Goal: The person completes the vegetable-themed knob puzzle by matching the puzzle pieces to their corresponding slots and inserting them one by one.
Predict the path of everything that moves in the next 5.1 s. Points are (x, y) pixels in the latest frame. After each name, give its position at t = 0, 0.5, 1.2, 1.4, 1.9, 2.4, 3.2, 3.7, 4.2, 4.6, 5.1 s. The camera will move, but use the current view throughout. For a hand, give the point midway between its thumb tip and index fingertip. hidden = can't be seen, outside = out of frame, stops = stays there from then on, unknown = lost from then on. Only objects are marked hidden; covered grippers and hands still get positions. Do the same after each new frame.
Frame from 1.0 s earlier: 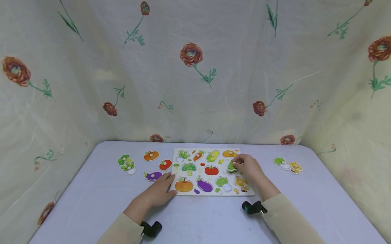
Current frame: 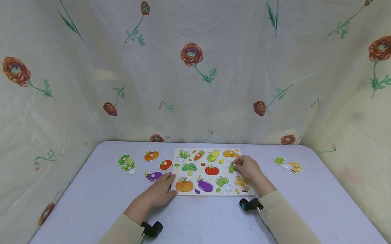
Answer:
right hand: (238, 163) (238, 163) (252, 157) (258, 156) (276, 157) (290, 159) (296, 162) (296, 162) (297, 163) (298, 163) (294, 166)

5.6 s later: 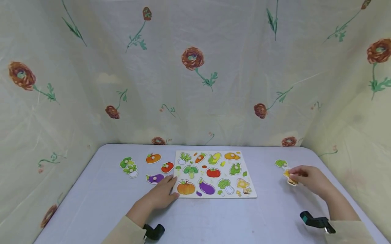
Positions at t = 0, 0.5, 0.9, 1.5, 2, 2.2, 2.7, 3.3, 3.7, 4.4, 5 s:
yellow mushroom puzzle piece: (291, 177) (278, 178) (267, 181) (252, 185) (246, 185) (245, 185) stops
right hand: (289, 171) (278, 173) (266, 175) (254, 178) (249, 179) (247, 180) (246, 181) (246, 181) (250, 178) (267, 164) (280, 155)

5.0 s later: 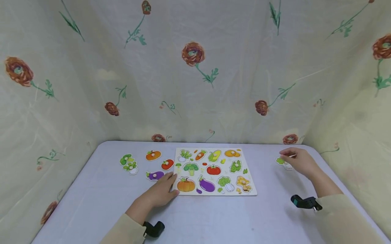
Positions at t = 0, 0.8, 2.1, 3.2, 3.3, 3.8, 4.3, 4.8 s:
green and white cabbage puzzle piece: (283, 162) (282, 162) (284, 162) (267, 164) (263, 165) (250, 170) (236, 178) (226, 182)
right hand: (281, 153) (286, 159) (288, 160) (270, 161) (266, 163) (253, 167) (240, 174) (232, 178)

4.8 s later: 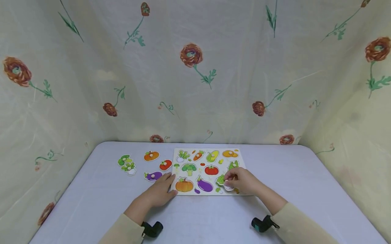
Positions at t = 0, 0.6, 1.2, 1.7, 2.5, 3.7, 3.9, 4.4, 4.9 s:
right hand: (230, 178) (229, 180) (230, 180) (234, 176) (253, 177) stops

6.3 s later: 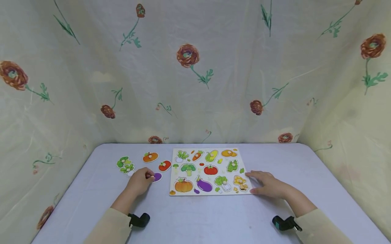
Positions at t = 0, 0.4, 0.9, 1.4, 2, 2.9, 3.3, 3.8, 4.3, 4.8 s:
purple eggplant puzzle piece: (155, 177) (159, 174) (179, 177) (192, 179) (202, 185) stops
left hand: (164, 173) (168, 171) (187, 173) (199, 175) (209, 180) (212, 181) (212, 181) (211, 180) (198, 170) (185, 163)

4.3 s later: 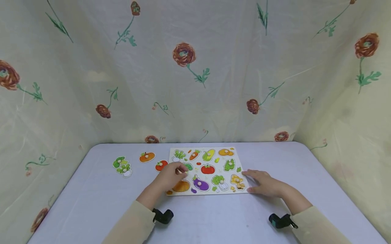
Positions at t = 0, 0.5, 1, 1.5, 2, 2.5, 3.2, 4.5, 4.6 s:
red tomato puzzle piece: (161, 165) (162, 165) (162, 164) (162, 164) (162, 165) (162, 165) (165, 164) (193, 165) (197, 165)
left hand: (195, 169) (182, 162) (174, 159) (172, 162) (172, 162) (172, 162) (175, 160) (202, 161) (204, 162)

